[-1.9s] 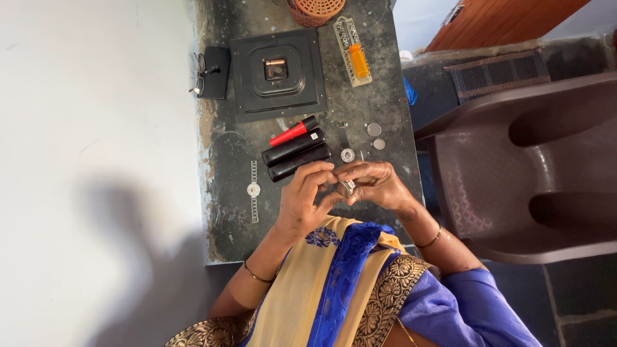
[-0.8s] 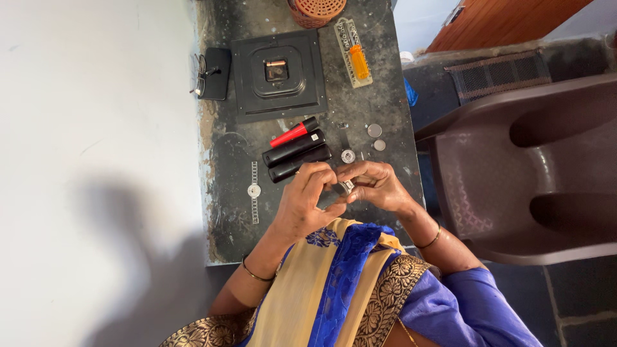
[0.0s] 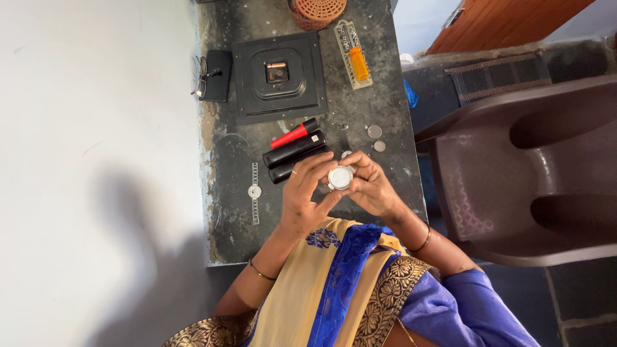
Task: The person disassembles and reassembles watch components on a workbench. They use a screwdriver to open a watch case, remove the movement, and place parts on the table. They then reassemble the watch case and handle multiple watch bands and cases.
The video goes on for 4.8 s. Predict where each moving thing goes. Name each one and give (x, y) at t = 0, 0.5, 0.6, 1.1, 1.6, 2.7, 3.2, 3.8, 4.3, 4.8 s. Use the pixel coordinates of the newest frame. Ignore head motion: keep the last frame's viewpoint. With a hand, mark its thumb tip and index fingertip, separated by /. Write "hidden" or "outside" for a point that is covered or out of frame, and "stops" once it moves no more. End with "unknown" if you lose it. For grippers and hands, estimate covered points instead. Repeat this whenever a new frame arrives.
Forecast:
left hand: (346, 190)/(334, 162) (339, 196)/(340, 168) (334, 196)/(338, 169) (332, 177)/(324, 169) (328, 184)/(332, 175) (344, 195)/(335, 184) (345, 191)/(324, 181) (341, 189)/(328, 177) (341, 190)/(328, 178) (345, 189)/(320, 188)
right hand: (354, 183)/(342, 164) (356, 182)/(348, 166) (350, 184)/(346, 169) (345, 173)/(342, 159) (345, 184)/(341, 172) (343, 189)/(340, 179) (347, 184)/(342, 176) (348, 185)/(344, 177) (346, 187)/(342, 178) (353, 171)/(346, 167)

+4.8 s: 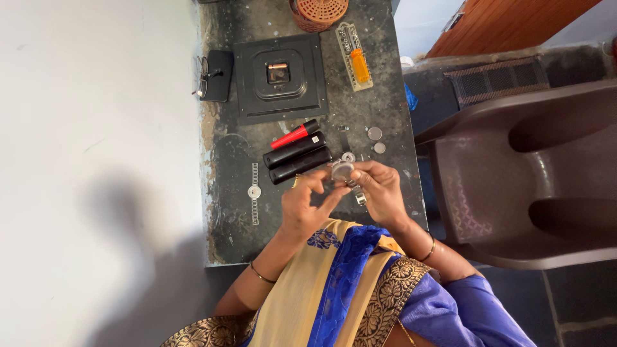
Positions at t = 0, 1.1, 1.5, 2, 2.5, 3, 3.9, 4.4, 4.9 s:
silver link watch with pink dial: (342, 173) (334, 176) (336, 178) (339, 180) (344, 182) (331, 179) (325, 178) (333, 185) (335, 191)
left hand: (346, 190)/(320, 189) (329, 186)/(337, 157) (329, 188)/(339, 159) (333, 189)/(341, 163) (320, 198)/(345, 170) (324, 187)/(337, 162) (330, 180)/(328, 167) (322, 186)/(327, 187) (327, 192)/(328, 192)
right hand: (354, 172)/(346, 168) (345, 179)/(342, 170) (347, 180)/(343, 171) (345, 181)/(353, 157) (352, 186)/(354, 160) (352, 188)/(351, 159) (338, 186)/(333, 170) (345, 179)/(338, 182) (353, 192)/(350, 190)

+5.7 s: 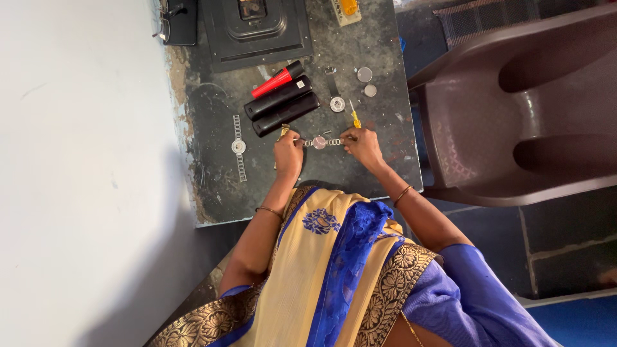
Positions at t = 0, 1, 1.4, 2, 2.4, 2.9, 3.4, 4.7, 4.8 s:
gold wristwatch: (283, 135) (283, 135) (283, 135) (270, 160) (271, 161) (273, 156) (273, 157) (276, 165) (278, 168)
left hand: (301, 139)/(298, 136) (261, 154)/(258, 153) (279, 166)/(265, 159) (274, 168)/(264, 169) (279, 170)/(265, 167) (285, 171)/(271, 167) (284, 173)/(274, 168) (287, 176)/(276, 167) (289, 177)/(279, 164)
right hand: (344, 140)/(342, 136) (373, 131)/(372, 126) (366, 134)/(371, 132) (367, 127)/(371, 124) (370, 119)/(372, 120) (366, 126)/(371, 122) (384, 123)/(376, 124) (371, 122)/(371, 122) (371, 122)/(371, 122)

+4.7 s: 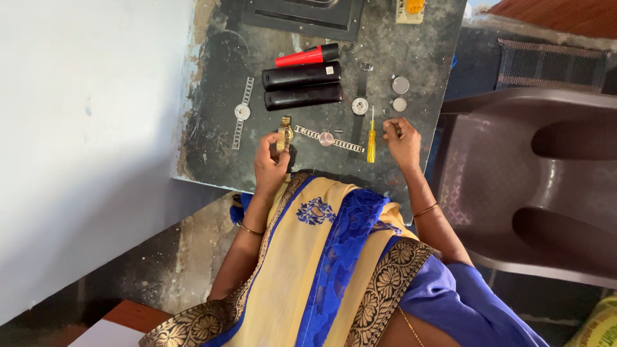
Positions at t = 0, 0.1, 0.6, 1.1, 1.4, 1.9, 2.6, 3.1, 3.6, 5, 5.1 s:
silver link watch with pink dial: (327, 139) (327, 139) (327, 139) (327, 139) (327, 139) (330, 139) (328, 142) (328, 143) (306, 146) (275, 141) (274, 142)
left hand: (286, 150)/(279, 136) (288, 151)/(283, 134) (286, 151)/(277, 125) (289, 151)/(278, 126) (291, 149)/(278, 129) (292, 152)/(282, 132) (309, 139)/(323, 126) (315, 144)/(308, 139) (283, 141)/(277, 139) (258, 137)/(252, 133) (262, 137)/(257, 133)
right hand: (387, 124)/(387, 124) (387, 124)/(387, 124) (387, 124)/(387, 124) (387, 124)/(388, 123) (381, 127)/(382, 124) (341, 148)/(345, 143) (340, 146)/(346, 144) (341, 147)/(345, 145) (328, 148)/(327, 143) (358, 123)/(359, 119) (365, 119)/(368, 113)

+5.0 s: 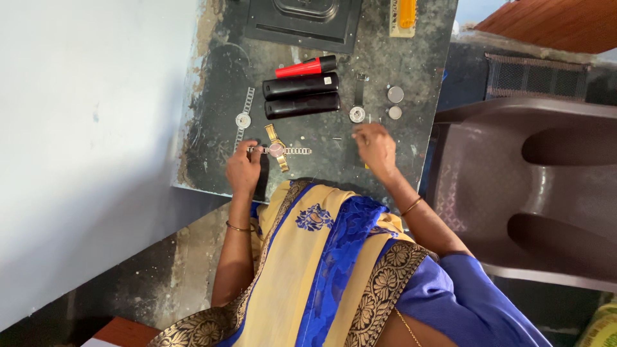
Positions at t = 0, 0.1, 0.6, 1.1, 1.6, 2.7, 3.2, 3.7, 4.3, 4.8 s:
black strap watch with open back: (358, 115) (358, 115) (359, 117) (360, 118) (365, 115) (291, 164) (271, 160) (262, 157) (260, 151) (261, 141)
small round metal case back: (394, 113) (394, 113) (394, 113) (394, 113) (394, 113) (394, 113) (390, 132) (379, 136) stops
left hand: (259, 147)/(253, 144) (263, 147)/(257, 144) (277, 148)/(273, 147) (288, 153)/(286, 151) (312, 161)/(311, 154) (273, 153)/(291, 147) (251, 151)/(266, 144) (240, 148)/(256, 141) (239, 141)/(255, 136) (241, 133)/(256, 130)
right hand: (356, 134)/(356, 129) (363, 129)/(365, 124) (349, 124)/(363, 109) (353, 124)/(366, 109) (357, 120)/(374, 107) (368, 131)/(371, 124) (387, 136)/(392, 127) (346, 135)/(346, 132) (392, 83)/(408, 67) (368, 35)/(412, 2)

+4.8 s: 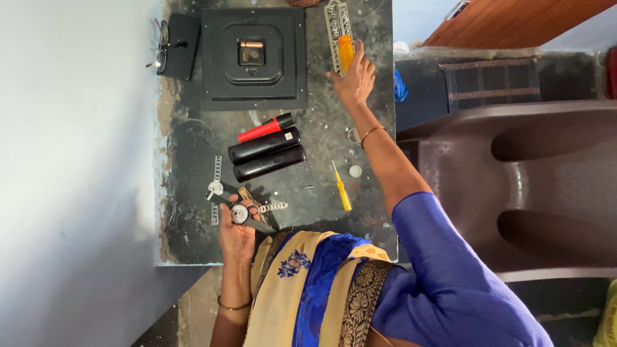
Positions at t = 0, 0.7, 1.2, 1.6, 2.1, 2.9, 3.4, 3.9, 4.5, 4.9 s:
black strap watch with open back: (239, 214) (240, 213) (241, 213) (242, 215) (238, 222) (235, 229) (239, 229) (245, 218) (310, 247) (316, 268)
large round metal case back: (354, 135) (354, 135) (354, 135) (354, 135) (354, 135) (361, 166) (358, 167) hidden hidden hidden
orange screwdriver set with bit tray: (341, 38) (363, 28) (391, 93) stops
left hand: (220, 205)/(235, 197) (222, 204)/(237, 197) (224, 204)/(238, 197) (224, 206)/(239, 199) (220, 215)/(234, 206) (216, 222)/(230, 213) (220, 222)/(234, 213) (224, 211)/(241, 200) (282, 230)/(322, 202) (287, 257)/(326, 215)
right hand: (329, 77)/(363, 41) (382, 57)/(397, 17) (348, 76)/(352, 51) (315, 134)/(311, 106) (351, 130)/(343, 123) (356, 170)/(365, 158) (359, 166)/(359, 164) (359, 164)/(360, 162) (361, 181)/(360, 170) (371, 221)/(366, 219)

